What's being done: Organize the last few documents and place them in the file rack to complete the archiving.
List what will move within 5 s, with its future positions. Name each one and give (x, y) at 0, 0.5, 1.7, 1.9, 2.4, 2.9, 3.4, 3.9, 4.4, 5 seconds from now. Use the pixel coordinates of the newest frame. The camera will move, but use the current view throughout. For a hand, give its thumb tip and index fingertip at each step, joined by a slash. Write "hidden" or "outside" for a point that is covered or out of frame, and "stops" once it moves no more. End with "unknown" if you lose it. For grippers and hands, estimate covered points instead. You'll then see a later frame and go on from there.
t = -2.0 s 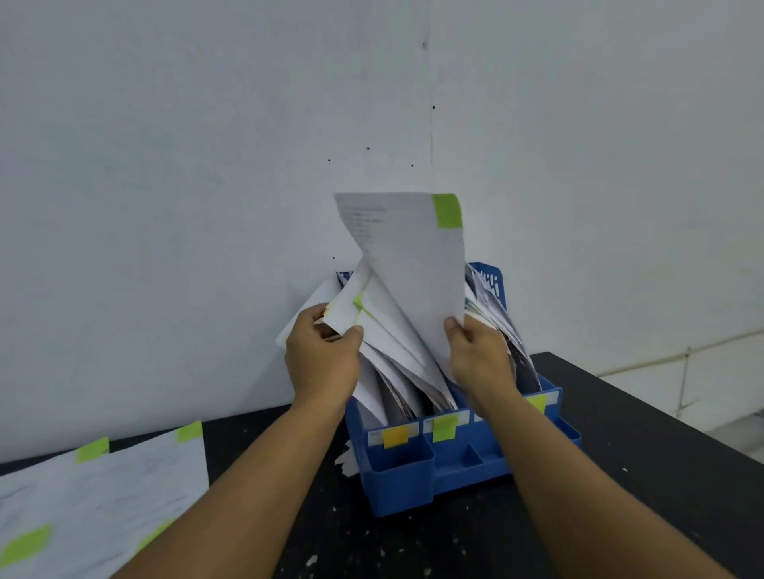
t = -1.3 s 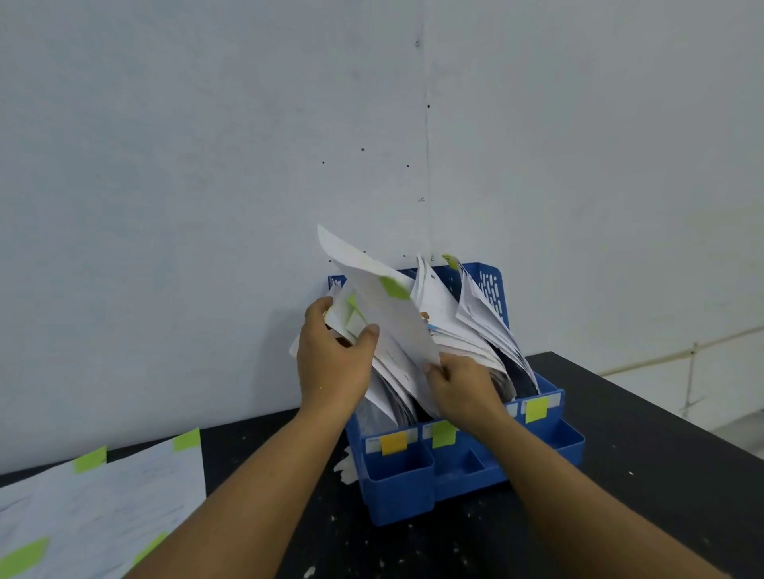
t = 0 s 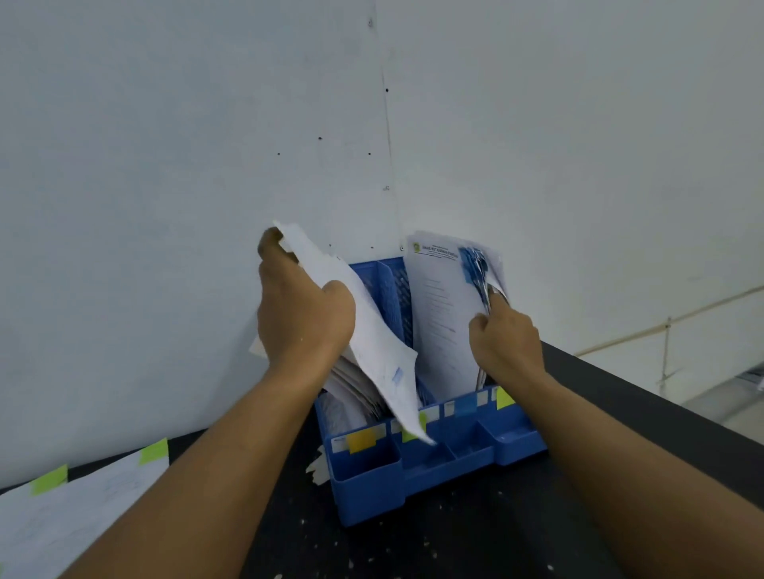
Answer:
white sheet with short text list and green tab: (364, 325) (325, 199) (346, 231) (349, 226) (415, 307) (383, 241) (368, 296) (356, 319) stops
stack of papers with blue tabs: (454, 310) (465, 307) (456, 306) (457, 303) (457, 299) (455, 304) (452, 306) (447, 312) (430, 309) (407, 326)
left hand: (323, 282)/(286, 226) (347, 228)/(316, 158) (366, 276)/(332, 186) (361, 253)/(313, 166) (395, 251)/(341, 191) (387, 269)/(379, 172) (387, 318)/(354, 242) (346, 321)/(318, 273) (320, 333)/(291, 302) outside
right hand: (483, 313)/(484, 306) (483, 313)/(480, 307) (476, 314)/(474, 322) (477, 312)/(475, 317) (477, 312)/(476, 317) (478, 313)/(477, 319) (477, 314)/(477, 321) (476, 319)/(475, 321) (460, 335)/(458, 333) (221, 559)/(226, 514)

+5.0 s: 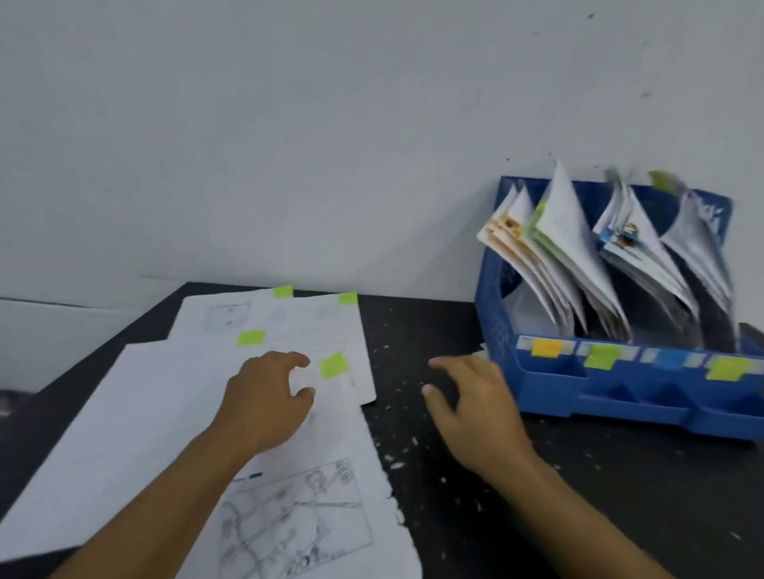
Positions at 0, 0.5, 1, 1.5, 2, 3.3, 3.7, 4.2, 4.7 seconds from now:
torn sheet with map, comic and green tab: (304, 484) (332, 476) (419, 442) (417, 355) (460, 283) (598, 161) (732, 143) (678, 177) (687, 179)
stack of papers with blue tabs: (647, 263) (647, 263) (647, 263) (647, 263) (647, 263) (672, 242) (667, 219) (696, 215) hidden
stack of papers with green tabs: (579, 263) (579, 263) (579, 263) (579, 263) (579, 263) (597, 249) (609, 248) (635, 243) (672, 243)
left hand: (313, 382)/(306, 354) (336, 401)/(292, 370) (412, 389)/(370, 347) (520, 436)/(446, 324) (461, 350)/(456, 289) (533, 224)/(549, 120) (596, 185)/(651, 73) (613, 189)/(628, 108) (666, 229)/(670, 168)
right hand: (426, 384)/(430, 356) (369, 413)/(389, 375) (465, 396)/(481, 376) (490, 324)/(485, 329) (613, 318)/(628, 276) (602, 283)/(638, 242) (656, 229)/(648, 254) (671, 230)/(667, 258) (731, 218)/(732, 247)

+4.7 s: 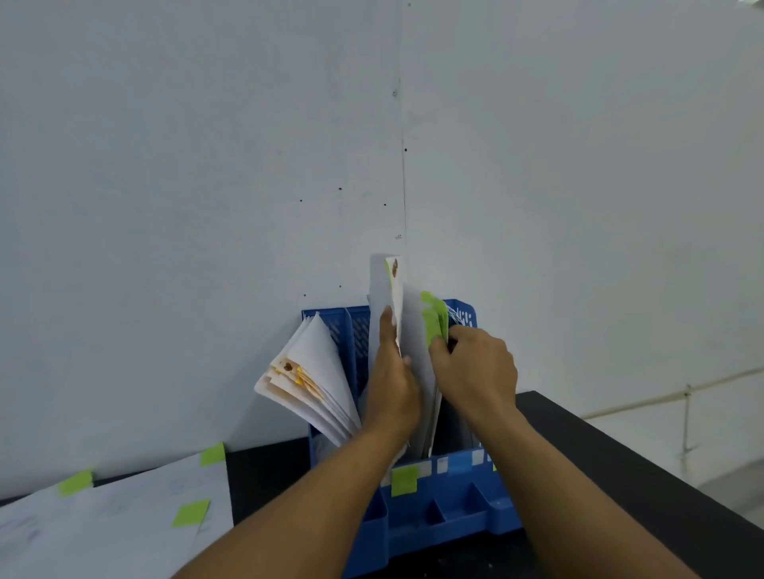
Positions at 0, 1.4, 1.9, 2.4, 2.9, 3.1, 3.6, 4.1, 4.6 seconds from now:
torn sheet with map, comic and green tab: (388, 322) (390, 372) hidden hidden hidden hidden hidden hidden hidden
mostly blank sheet with red text and green tab: (131, 549) (131, 549) (131, 549) outside outside outside outside outside (9, 545)
stack of papers with blue tabs: hidden (425, 336) (386, 377) (386, 377) (386, 377) (386, 377) (386, 377) (386, 377) (393, 325)
stack of papers with green tabs: (426, 358) (409, 377) (345, 387) (345, 387) (345, 387) (345, 387) (345, 387) (345, 387) (371, 374)
left hand: (408, 353)/(390, 307) (421, 460)/(392, 388) (174, 578)/(189, 552) outside outside outside outside (126, 508)/(118, 407) (180, 467)/(168, 364)
right hand: (447, 337)/(452, 361) (425, 359)/(418, 361) (239, 494)/(240, 471) outside (195, 548)/(181, 578) outside/(203, 553) (128, 540)/(112, 541) (358, 407)/(381, 350) (391, 352)/(389, 345)

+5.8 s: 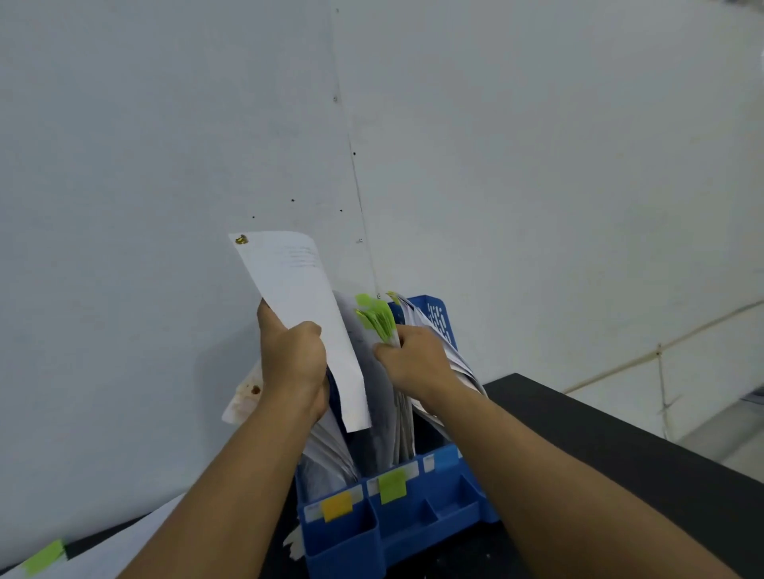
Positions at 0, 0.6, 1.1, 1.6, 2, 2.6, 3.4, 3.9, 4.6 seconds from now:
mostly blank sheet with red text and green tab: (313, 316) (338, 361) (346, 363) (338, 398) hidden hidden hidden hidden hidden
handwritten sheet with blue stamp and green tab: (151, 571) (151, 571) (151, 571) (151, 571) (151, 571) (151, 571) outside outside (144, 459)
stack of papers with blue tabs: hidden hidden hidden (364, 329) (353, 382) stops
stack of papers with green tabs: (384, 364) (382, 366) (369, 350) (344, 367) (248, 417) stops
left hand: (310, 334)/(286, 285) (347, 391)/(354, 374) (382, 413)/(378, 392) (384, 440)/(389, 429) (219, 578)/(226, 561) outside outside (96, 564)/(40, 549) (90, 506)/(28, 426)
right hand: (382, 347)/(387, 362) (377, 349)/(385, 364) (363, 343)/(362, 335) (349, 366)/(353, 339) (274, 429)/(274, 380) outside/(246, 545) outside/(247, 525) outside (333, 425)/(339, 365)

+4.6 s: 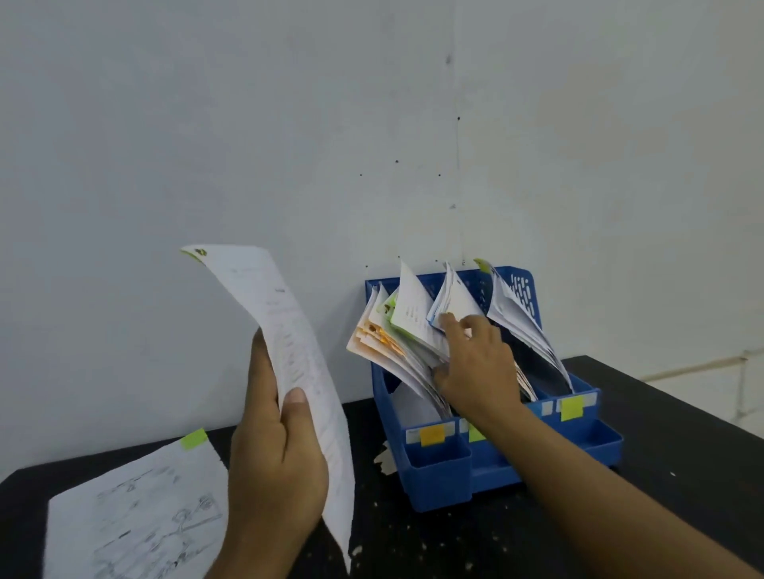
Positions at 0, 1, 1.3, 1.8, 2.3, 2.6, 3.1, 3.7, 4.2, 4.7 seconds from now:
handwritten sheet with blue stamp and green tab: (298, 364) (343, 203) (391, 263) (432, 319) (441, 294) (446, 316) (454, 322) hidden hidden hidden
ragged sheet with map, comic and green tab: (143, 519) (143, 519) (143, 519) (143, 519) (143, 519) (143, 519) (143, 519) (143, 519) (143, 519) (139, 556)
stack of papers with blue tabs: (463, 308) (481, 277) (491, 278) (488, 273) (498, 267) (496, 265) (496, 264) (473, 329) stops
stack of papers with green tabs: (418, 313) (461, 317) (478, 318) (482, 310) (491, 312) (488, 313) (486, 315) (425, 339) stops
left hand: (300, 381)/(266, 313) (327, 210)/(303, 128) (370, 258)/(355, 200) (443, 336)/(442, 325) (458, 352)/(450, 326) (469, 367)/(462, 363) (461, 372)/(475, 384) (420, 429)/(427, 418) (231, 515)/(234, 496) (239, 552)/(216, 516)
right hand: (437, 365)/(446, 315) (460, 294)/(466, 315) (473, 293)/(474, 313) (466, 295)/(473, 309) (483, 290)/(483, 303) (483, 287)/(486, 294) (485, 284)/(486, 293) (435, 345)/(439, 313) (291, 480)/(292, 468) (317, 501)/(323, 477)

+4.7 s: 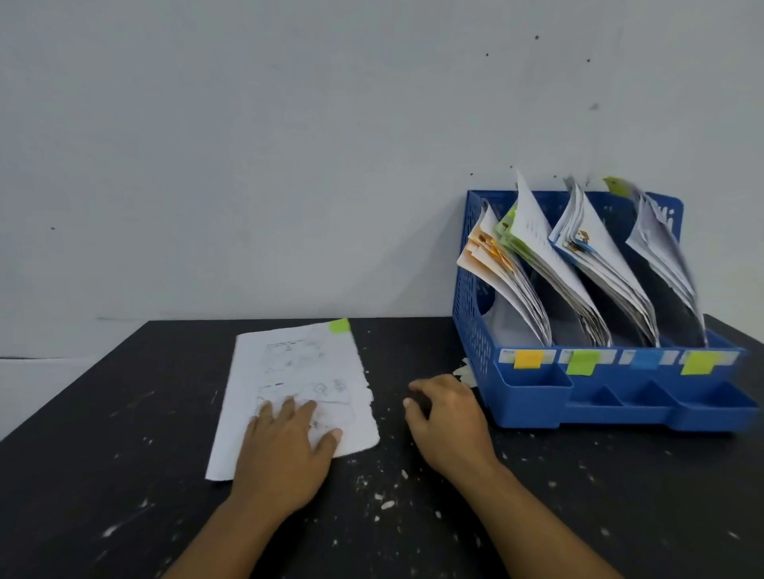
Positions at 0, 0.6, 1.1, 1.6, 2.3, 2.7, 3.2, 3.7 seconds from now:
ragged sheet with map, comic and green tab: (292, 394) (365, 409) (381, 388) (370, 341) (439, 236) (484, 53) (591, 127) (600, 177)
stack of papers with blue tabs: (603, 260) (603, 260) (603, 260) (603, 260) (603, 260) (622, 205) (666, 193) (665, 192)
stack of papers with green tabs: (549, 265) (549, 265) (549, 265) (549, 265) (538, 228) (574, 248) (606, 245) (609, 248)
left hand: (334, 420)/(312, 388) (391, 468)/(368, 457) (401, 461)/(365, 463) (385, 354)/(361, 325) (402, 248)/(405, 217) (462, 47)/(488, 14) (550, 105)/(561, 92) (582, 179)/(569, 158)
right hand: (405, 395)/(409, 376) (404, 403)/(424, 395) (407, 382)/(430, 362) (363, 390)/(344, 357) (544, 278)/(561, 225) (580, 236)/(581, 230) (619, 235)/(618, 247) (605, 219)/(603, 235)

